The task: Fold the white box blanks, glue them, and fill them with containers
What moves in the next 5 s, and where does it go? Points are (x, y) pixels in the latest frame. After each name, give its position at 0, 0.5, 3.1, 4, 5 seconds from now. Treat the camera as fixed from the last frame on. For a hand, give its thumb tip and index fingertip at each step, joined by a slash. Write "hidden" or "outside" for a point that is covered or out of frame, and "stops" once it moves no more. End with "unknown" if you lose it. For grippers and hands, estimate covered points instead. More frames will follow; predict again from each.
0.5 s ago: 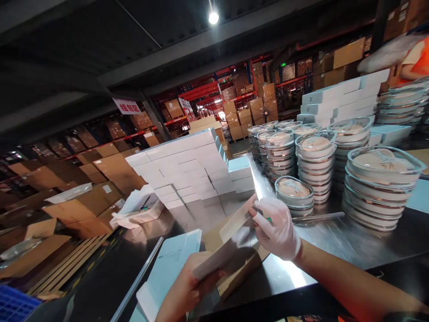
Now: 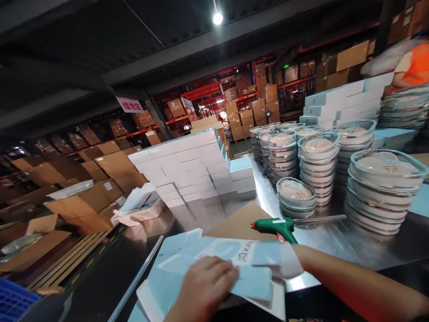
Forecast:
green hot glue gun: (278, 227) (278, 227) (276, 206) (277, 237) (277, 237)
white folding box: (231, 267) (223, 237) (233, 246) (241, 244) (214, 185)
left hand: (232, 277)/(247, 269) (221, 241)/(198, 225) (221, 239)/(211, 228) (227, 245)/(216, 229) (210, 216)/(199, 203)

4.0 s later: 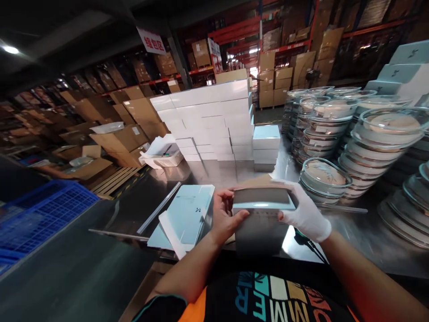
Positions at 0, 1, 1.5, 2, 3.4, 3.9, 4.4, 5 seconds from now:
green hot glue gun: (300, 233) (300, 233) (300, 233) (300, 233) (290, 205) hidden hidden (300, 204)
white folding box: (261, 215) (245, 149) (337, 158) (260, 194) (233, 206) (240, 210) (244, 209) (249, 204)
lidded glass container: (325, 174) (325, 177) (326, 182) (330, 193) hidden hidden hidden hidden
left hand: (247, 211)/(237, 194) (233, 180)/(221, 164) (298, 185)/(305, 183) (251, 218)/(238, 194) (222, 204)/(220, 195) (238, 204)/(232, 195) (240, 206)/(233, 196) (238, 204)/(237, 195)
right hand: (272, 209)/(275, 188) (325, 187)/(327, 187) (342, 180)/(336, 176) (342, 180)/(338, 185) (292, 217)/(294, 204) unknown

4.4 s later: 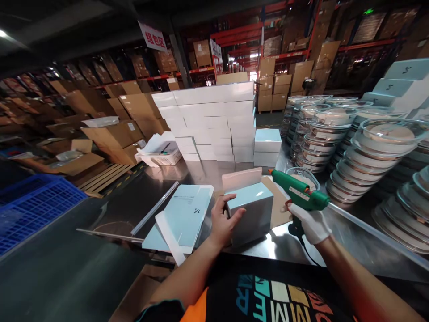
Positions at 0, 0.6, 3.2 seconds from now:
white folding box: (249, 210) (253, 206) (273, 128)
white folding box: (183, 215) (183, 215) (248, 208)
left hand: (243, 207)/(235, 197) (241, 205)/(238, 196) (246, 210)/(217, 181)

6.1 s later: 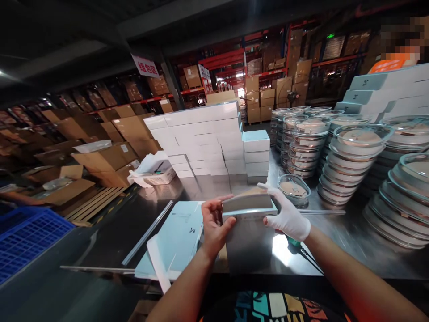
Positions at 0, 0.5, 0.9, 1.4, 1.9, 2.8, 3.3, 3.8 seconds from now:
green hot glue gun: (294, 240) (294, 240) (294, 240) (294, 240) (294, 240) (287, 183) (251, 211) (276, 208)
white folding box: (248, 224) (236, 224) (227, 186) (261, 220) (243, 221) (233, 215) (246, 217) (237, 219)
lidded glass container: (294, 189) (294, 189) (294, 184) (270, 201) hidden hidden hidden hidden
left hand: (233, 217)/(223, 201) (236, 226)/(247, 202) (213, 211)/(198, 194) (247, 246)/(236, 222) (236, 234)/(235, 225) (217, 212)/(211, 203) (242, 219)/(233, 207) (223, 212)/(220, 204)
right hand: (258, 216)/(255, 193) (261, 214)/(255, 177) (302, 186)/(297, 185) (277, 191)/(270, 186) (256, 215)/(251, 206) (284, 204)/(287, 196) (256, 220)/(258, 218) (279, 202)/(283, 212)

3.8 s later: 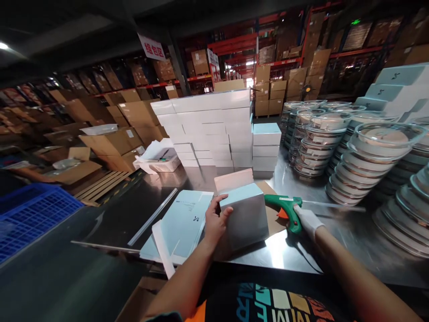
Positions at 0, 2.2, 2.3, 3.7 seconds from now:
green hot glue gun: (286, 206) (302, 205) stops
white folding box: (243, 213) (269, 122) stops
white folding box: (181, 224) (188, 203) (184, 187) (258, 206)
left hand: (231, 205)/(227, 196) (172, 193)/(169, 195) (176, 186)/(175, 190) (248, 216)/(248, 209)
right hand: (288, 200)/(291, 211) (270, 183)/(266, 178) (261, 198)/(254, 189) (281, 185)/(285, 168)

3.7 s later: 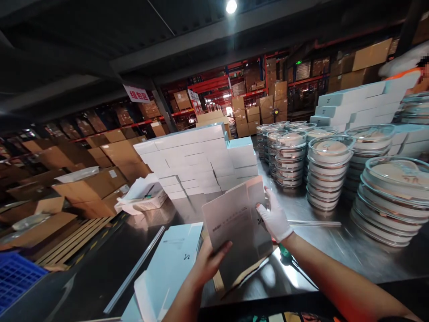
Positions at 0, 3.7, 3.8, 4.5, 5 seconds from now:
green hot glue gun: (284, 250) hidden (272, 227) stops
white folding box: (238, 228) (228, 238) (231, 239) (238, 237) (204, 197)
left hand: (230, 240)/(232, 233) (211, 224)/(209, 215) (214, 226)/(212, 215) (228, 241)/(229, 229) (199, 223)/(172, 207)

